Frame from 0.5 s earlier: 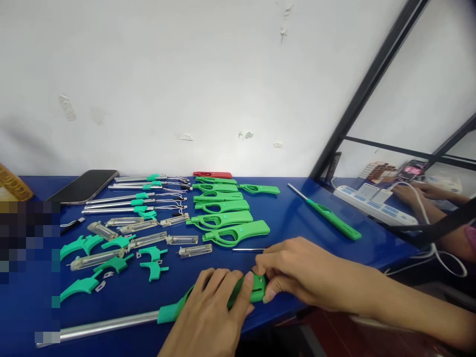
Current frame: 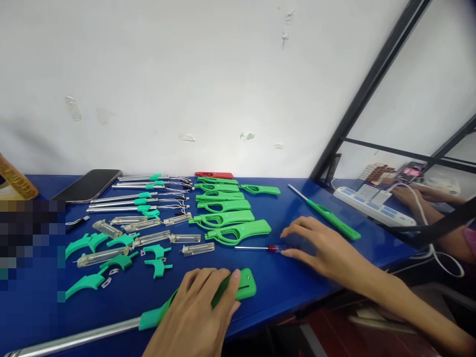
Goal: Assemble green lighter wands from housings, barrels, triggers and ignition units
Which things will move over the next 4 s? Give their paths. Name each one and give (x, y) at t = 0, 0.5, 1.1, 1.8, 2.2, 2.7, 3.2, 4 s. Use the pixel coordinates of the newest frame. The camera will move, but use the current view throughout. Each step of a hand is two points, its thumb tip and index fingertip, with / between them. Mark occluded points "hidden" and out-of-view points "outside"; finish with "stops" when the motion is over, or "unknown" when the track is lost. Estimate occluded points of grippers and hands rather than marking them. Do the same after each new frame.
small screwdriver with red and purple handle: (271, 249) (305, 240) (261, 247) (254, 252) (254, 251) (245, 256) (251, 256) (256, 251)
right hand: (282, 251)/(281, 241) (313, 225)/(309, 222) (278, 229)/(274, 227) (270, 238)/(263, 236) (273, 236)/(267, 235) (268, 238)/(259, 239) (263, 246)/(265, 237) (269, 236)/(265, 212)

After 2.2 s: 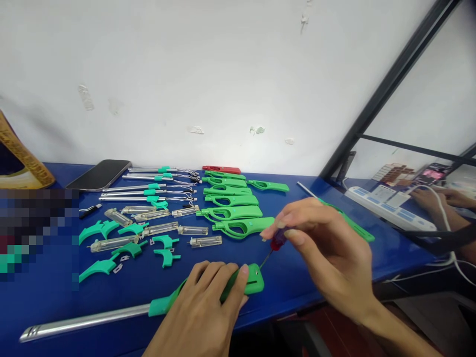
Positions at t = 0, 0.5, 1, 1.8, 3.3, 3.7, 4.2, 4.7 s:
small screwdriver with red and purple handle: (274, 246) (269, 249) (273, 250) (275, 245) (278, 246) (280, 254) (273, 252) (274, 244)
right hand: (287, 232)/(282, 230) (281, 234)/(273, 233) (275, 241)/(279, 232) (281, 232)/(279, 206) (270, 243)/(277, 225) (270, 255)/(282, 230) (283, 247)/(276, 225) (286, 235)/(277, 225)

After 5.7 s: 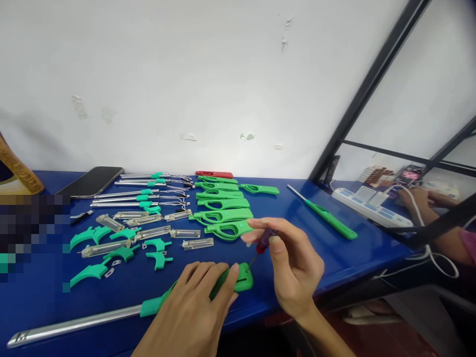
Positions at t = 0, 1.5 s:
right hand: (272, 239)/(263, 222) (261, 241)/(259, 223)

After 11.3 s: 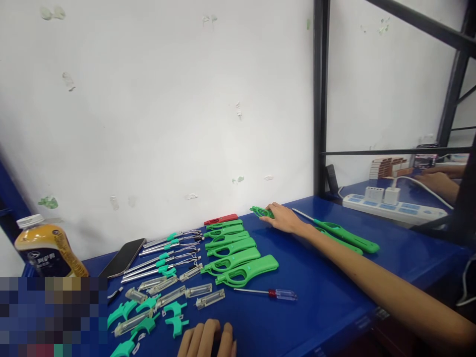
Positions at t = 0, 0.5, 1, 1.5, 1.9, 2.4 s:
green housing cover half: (263, 211) (268, 196) (240, 328) (242, 284) (297, 246) (298, 255)
green housing base half: (263, 214) (268, 199) (243, 335) (235, 333) stops
right hand: (264, 219)/(264, 212) (267, 199)/(269, 194) outside/(234, 318) (230, 354)/(223, 302) (290, 253)/(289, 239) (293, 255)/(290, 243)

